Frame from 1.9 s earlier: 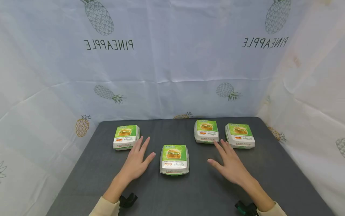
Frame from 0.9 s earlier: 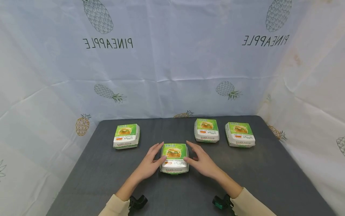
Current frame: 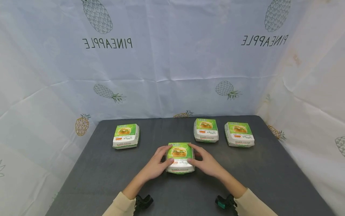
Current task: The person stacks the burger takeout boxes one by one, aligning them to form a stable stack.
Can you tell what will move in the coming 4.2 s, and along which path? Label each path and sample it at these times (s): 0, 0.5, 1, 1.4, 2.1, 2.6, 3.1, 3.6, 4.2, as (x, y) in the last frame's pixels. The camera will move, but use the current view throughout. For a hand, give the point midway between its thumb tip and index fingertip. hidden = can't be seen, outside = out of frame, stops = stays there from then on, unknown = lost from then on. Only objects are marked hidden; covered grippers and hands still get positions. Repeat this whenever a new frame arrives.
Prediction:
green and white burger box: (180, 158) (188, 161) (189, 162) (189, 166) stops
left hand: (173, 154) (180, 157) stops
right hand: (188, 153) (197, 156) (200, 154) (212, 137) (212, 130) stops

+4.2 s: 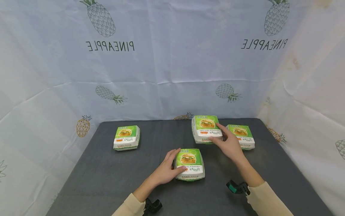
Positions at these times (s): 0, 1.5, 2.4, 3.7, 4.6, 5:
green and white burger box: (207, 129) (197, 144) (191, 150) (190, 155) stops
left hand: (183, 160) (185, 146) (182, 149) (180, 155) stops
right hand: (213, 131) (205, 149) (202, 151) (200, 157) (205, 154) (216, 147)

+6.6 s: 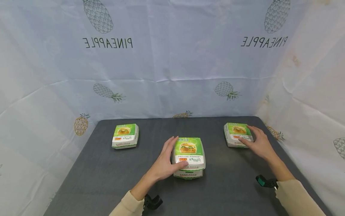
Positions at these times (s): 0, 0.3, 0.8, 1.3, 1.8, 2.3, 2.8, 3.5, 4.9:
green and white burger box: (238, 135) (238, 135) (239, 135) (238, 134) (235, 130) (230, 128) (226, 126) (215, 128) (192, 135)
right hand: (246, 133) (246, 134) (246, 136) (245, 135) (243, 132) (239, 130) (235, 129) (223, 132) (204, 140)

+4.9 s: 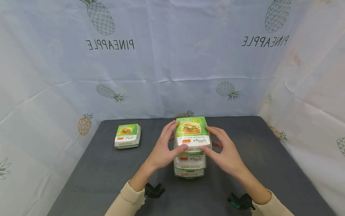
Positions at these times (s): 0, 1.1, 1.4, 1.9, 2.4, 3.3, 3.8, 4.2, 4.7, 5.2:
green and white burger box: (192, 134) (190, 141) stops
left hand: (183, 135) (181, 141) (181, 142) (179, 142) (170, 141) (139, 134) (127, 133) (123, 134) stops
right hand: (204, 139) (204, 144) (204, 145) stops

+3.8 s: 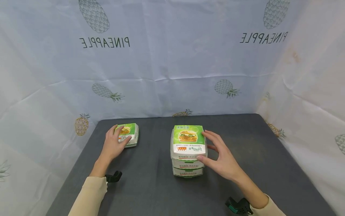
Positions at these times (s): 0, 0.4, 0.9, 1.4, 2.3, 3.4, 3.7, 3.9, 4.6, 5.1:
green and white burger box: (126, 135) (126, 135) (126, 134) (127, 135) (132, 126) (145, 117) (151, 116) (155, 117) (174, 120) (185, 124)
left hand: (125, 133) (121, 134) (120, 135) (121, 134) (126, 126) (139, 118) (145, 118) (150, 119) (170, 122) (176, 126)
right hand: (201, 146) (200, 146) (200, 146) (200, 146) (201, 145) (201, 146) (202, 144) (203, 140) (196, 131) (200, 126)

